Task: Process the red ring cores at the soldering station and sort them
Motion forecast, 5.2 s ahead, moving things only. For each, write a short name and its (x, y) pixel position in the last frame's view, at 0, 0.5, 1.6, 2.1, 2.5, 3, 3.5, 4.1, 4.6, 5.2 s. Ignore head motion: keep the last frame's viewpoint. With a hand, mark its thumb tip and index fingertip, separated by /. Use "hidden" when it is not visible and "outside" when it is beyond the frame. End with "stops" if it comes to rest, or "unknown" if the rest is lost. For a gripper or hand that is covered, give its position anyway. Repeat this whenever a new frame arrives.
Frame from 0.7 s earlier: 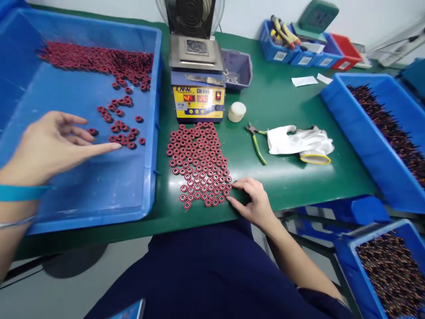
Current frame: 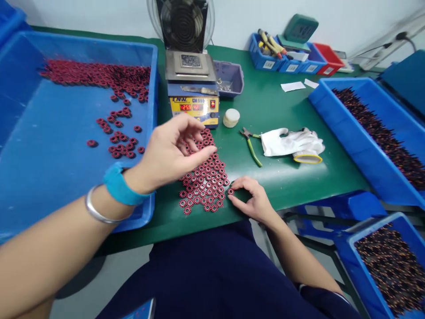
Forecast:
red ring core: (230, 191) (209, 167) (200, 145) (189, 28) hidden hidden hidden (197, 144) (129, 160) (96, 176)
left hand: (210, 150)/(201, 134) (217, 180)/(194, 172) (197, 158)/(194, 144) (201, 170)/(201, 157) (204, 175)/(202, 161) (205, 176)/(203, 162) (204, 174)/(202, 160) (201, 146)/(192, 142) (133, 167)/(127, 164) (107, 149)/(90, 150)
right hand: (231, 196)/(233, 192) (212, 170)/(209, 162) (206, 149)/(207, 141) (188, 25)/(193, 29) (177, 39)/(182, 22) (177, 45)/(181, 30) (173, 28)/(179, 18) (197, 150)/(196, 143) (236, 163)/(234, 157) (230, 183)/(233, 180)

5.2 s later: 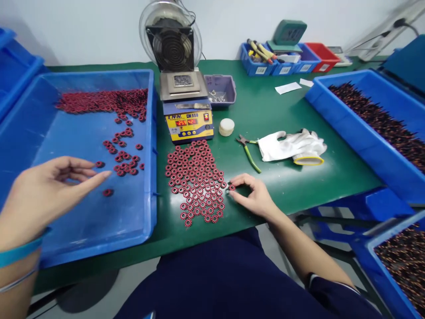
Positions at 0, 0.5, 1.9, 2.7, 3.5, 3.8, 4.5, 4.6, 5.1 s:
red ring core: (232, 188) (198, 107) (165, 155) (179, 72) hidden hidden (172, 46) (171, 45) (180, 161)
left hand: (113, 170)/(99, 172) (189, 168)/(179, 164) (152, 149)/(150, 166) (185, 173)/(181, 170) (187, 183)/(184, 175) (187, 184)/(184, 175) (186, 185)/(184, 176) (187, 183)/(185, 175) (189, 178)/(183, 164)
right hand: (229, 193)/(232, 189) (198, 119)/(202, 110) (158, 165)/(165, 158) (176, 74)/(180, 75) (175, 68)/(180, 56) (175, 68)/(178, 58) (167, 46)/(174, 43) (165, 44)/(175, 46) (184, 171)/(181, 165)

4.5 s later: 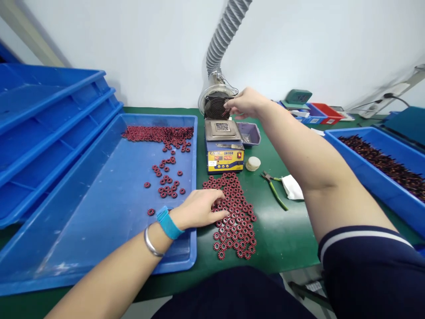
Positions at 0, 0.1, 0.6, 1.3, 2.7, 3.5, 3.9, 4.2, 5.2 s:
red ring core: (226, 109) (228, 110) (233, 191) (232, 198) (145, 212) stops
red ring core: hidden hidden hidden hidden (249, 205) (241, 214) (251, 174) (242, 131) (226, 116)
left hand: (227, 213)/(223, 204) (228, 211)/(224, 203) (242, 207)/(232, 194) (241, 208)/(233, 200) (255, 214)/(245, 206) (246, 205)/(231, 217) (230, 187)/(218, 199) (233, 196)/(223, 198) (227, 196)/(222, 192)
right hand: (223, 109)/(228, 108) (224, 109)/(231, 111) (235, 200)/(236, 195) (236, 210)/(236, 201) (252, 215)/(250, 206) (245, 217)/(238, 211) (253, 175)/(247, 170) (241, 130)/(242, 130) (226, 113)/(228, 113)

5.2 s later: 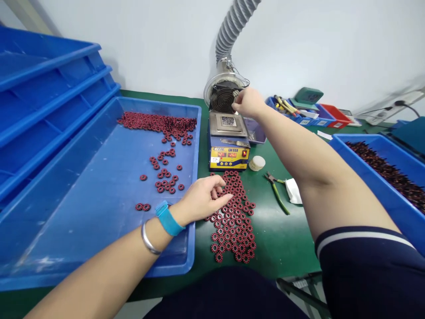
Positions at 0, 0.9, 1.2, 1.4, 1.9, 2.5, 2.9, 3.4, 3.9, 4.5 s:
red ring core: (234, 109) (232, 115) (233, 112) (236, 106) (231, 165) (230, 175) (232, 172) (253, 133) (244, 120) (243, 120)
left hand: (231, 197)/(225, 192) (231, 199)/(225, 194) (231, 199)/(225, 194) (231, 198)/(225, 193) (224, 181)/(219, 166) (224, 181)/(219, 180) (227, 184)/(220, 184) (229, 191)/(224, 189) (229, 195)/(224, 193) (229, 196)/(225, 194)
right hand: (235, 106)/(236, 106) (232, 113)/(234, 112) (234, 109)/(234, 109) (235, 102)/(237, 107) (234, 163)/(233, 164) (233, 173)/(230, 174) (234, 172)/(232, 172) (251, 128)/(254, 133) (244, 117)/(246, 120) (243, 118)/(245, 123)

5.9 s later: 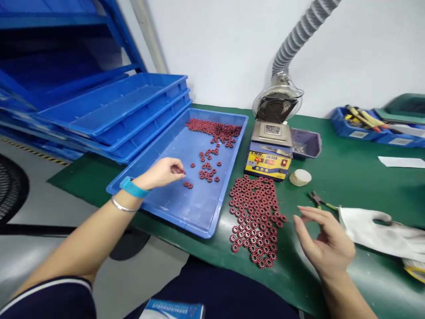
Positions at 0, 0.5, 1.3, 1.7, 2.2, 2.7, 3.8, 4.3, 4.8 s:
red ring core: (182, 171) (181, 186) hidden hidden hidden hidden hidden hidden hidden
red ring core: (284, 218) (284, 218) (284, 215) (283, 215) (283, 216) (281, 214) (286, 212) (277, 217) (298, 132)
bunch of red ring cores: (209, 167) (209, 167) (220, 149) (223, 138) (220, 136) (220, 138) stops
left hand: (186, 177)/(184, 175) (185, 197)/(177, 166) (227, 158)/(202, 139) (233, 146)/(203, 132) (230, 143)/(200, 135) (224, 144)/(206, 135) (264, 212)/(248, 203) (280, 220)/(257, 219) (267, 195)/(249, 198)
right hand: (295, 219)/(299, 216) (294, 222)/(297, 219) (289, 220)/(288, 218) (288, 218)/(286, 216) (286, 218)/(286, 216) (287, 215)/(286, 214) (292, 218)/(289, 211) (268, 226)/(269, 220) (294, 136)/(297, 134)

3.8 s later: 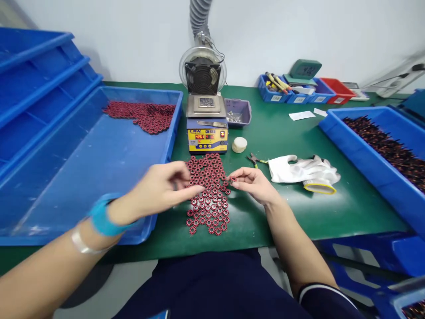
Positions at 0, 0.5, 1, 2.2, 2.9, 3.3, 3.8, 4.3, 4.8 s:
red ring core: (229, 181) (219, 189) (224, 102) (207, 91) (181, 121) (182, 122) (193, 99) (172, 135) (180, 124)
left hand: (200, 190)/(186, 187) (219, 191)/(200, 199) (204, 172)/(190, 182) (199, 166)/(198, 164) (180, 148)/(177, 142) (180, 148)/(174, 146) (188, 152)/(183, 147) (171, 137)/(166, 141) (175, 139)/(172, 141)
right hand: (231, 185)/(231, 179) (210, 201)/(213, 194) (219, 106)/(222, 104) (203, 90)/(206, 93) (170, 118)/(183, 126) (170, 120)/(183, 127) (184, 101)/(194, 106) (160, 133)/(171, 137) (171, 121)/(180, 126)

